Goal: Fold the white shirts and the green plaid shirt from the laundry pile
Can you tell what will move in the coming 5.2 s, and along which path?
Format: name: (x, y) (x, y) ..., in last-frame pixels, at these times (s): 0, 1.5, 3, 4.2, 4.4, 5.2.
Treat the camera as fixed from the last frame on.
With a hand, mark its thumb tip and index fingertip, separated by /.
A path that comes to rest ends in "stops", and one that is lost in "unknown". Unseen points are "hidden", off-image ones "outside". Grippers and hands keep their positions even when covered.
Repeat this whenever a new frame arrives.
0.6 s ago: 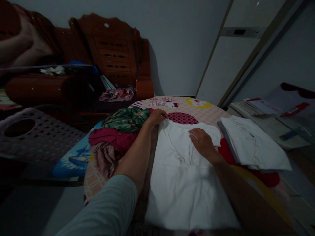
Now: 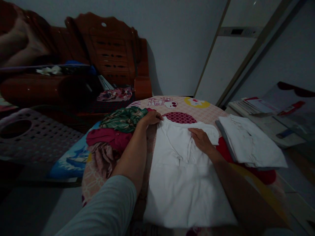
left hand: (158, 121)/(162, 121) (190, 136)/(193, 135) (190, 131)/(186, 132) (187, 131)/(181, 131) (187, 130)/(180, 131) (185, 129)/(182, 131)
right hand: (192, 134)/(186, 131) (208, 136)/(202, 132) (198, 131)/(192, 130) (207, 121)/(205, 124) (202, 123)/(203, 124) (208, 128)/(206, 131)

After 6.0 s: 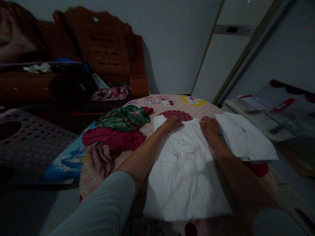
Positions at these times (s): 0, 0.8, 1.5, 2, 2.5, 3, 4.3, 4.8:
white shirt: (184, 165) (184, 165) (183, 165) (182, 165) (183, 162) (185, 163) (180, 142) (180, 141)
left hand: (182, 125)/(181, 125) (180, 129)/(181, 125) (178, 122)/(178, 120) (191, 130)/(189, 132) (178, 170)/(174, 160) (178, 166)/(180, 161) (179, 132)/(180, 124) (164, 130)/(165, 124)
right hand: (201, 122)/(201, 122) (187, 150)/(185, 149) (187, 155)/(187, 156) (196, 163)/(193, 160) (196, 166)/(193, 159) (202, 167)/(199, 163) (185, 129)/(184, 123) (191, 139)/(188, 131)

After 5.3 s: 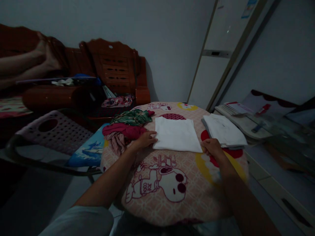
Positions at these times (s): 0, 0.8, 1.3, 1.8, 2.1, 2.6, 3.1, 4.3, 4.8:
white shirt: (176, 135) (177, 135) (177, 135) (175, 134) (176, 134) (176, 137) (176, 140) stops
left hand: (157, 140)/(157, 134) (159, 145)/(160, 136) (156, 143)/(155, 137) (175, 157)/(179, 145) (172, 144)/(173, 135) (160, 121)/(156, 117) (161, 121)/(160, 119) (158, 143)/(163, 142) (176, 136)/(180, 131)
right hand: (202, 143)/(202, 148) (199, 150)/(202, 152) (201, 148)/(204, 153) (183, 151)/(181, 141) (185, 148)/(183, 141) (192, 129)/(192, 128) (190, 124)/(188, 120) (200, 146)/(195, 144) (187, 134)/(182, 133)

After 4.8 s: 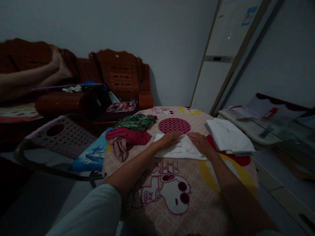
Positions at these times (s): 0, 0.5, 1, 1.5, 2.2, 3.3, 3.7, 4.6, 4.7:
left hand: (178, 141)/(183, 136) (180, 148)/(184, 140) (184, 155)/(188, 145) (182, 156)/(187, 143) (182, 145)/(183, 144) (173, 136)/(176, 134) (163, 134)/(163, 136) stops
right hand: (190, 139)/(185, 138) (191, 142)/(187, 140) (197, 139)/(193, 136) (193, 143)/(190, 143) (187, 151)/(186, 151) (191, 148)/(190, 149) (196, 141)/(192, 138) (197, 144)/(194, 139) (197, 144)/(195, 139)

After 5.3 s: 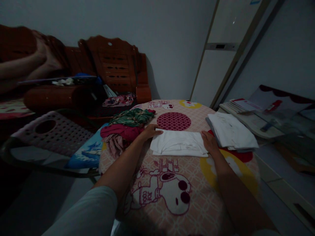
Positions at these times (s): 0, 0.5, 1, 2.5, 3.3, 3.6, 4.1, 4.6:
white shirt: (178, 144) (179, 144) (177, 142) (229, 127) (231, 129) stops
left hand: (163, 132)/(161, 132) (162, 132)/(156, 134) (163, 129)/(160, 130) (166, 132)/(165, 132) (166, 134)/(166, 134) (160, 130)/(162, 130) (145, 122)/(147, 117) (171, 129)/(174, 126)
right hand: (202, 134)/(199, 133) (200, 135)/(198, 132) (176, 131)/(180, 134) (237, 116)/(242, 119) unknown

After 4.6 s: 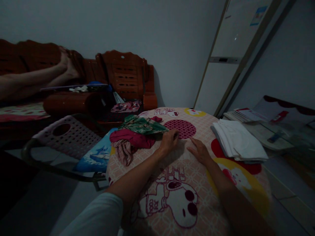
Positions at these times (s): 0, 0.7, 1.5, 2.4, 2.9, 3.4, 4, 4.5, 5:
green plaid shirt: (145, 126) (176, 136) (176, 137) (180, 150) (178, 150) (179, 150) (178, 150) (179, 152) (179, 153)
left hand: (177, 136)/(181, 133) (174, 138)/(179, 135) (183, 140)/(183, 141) (170, 141)/(172, 142) (162, 133)/(165, 133) (172, 138)/(173, 138) (165, 129)/(166, 130) (181, 138)/(180, 134) (184, 138)/(180, 141)
right hand: (189, 148)/(189, 138) (214, 143)/(210, 139) (215, 144)/(211, 141) (214, 142)/(210, 141) (215, 143)/(212, 140) (215, 141)/(212, 139) (211, 146)/(208, 139) (205, 141)/(205, 137) (202, 139)/(200, 135)

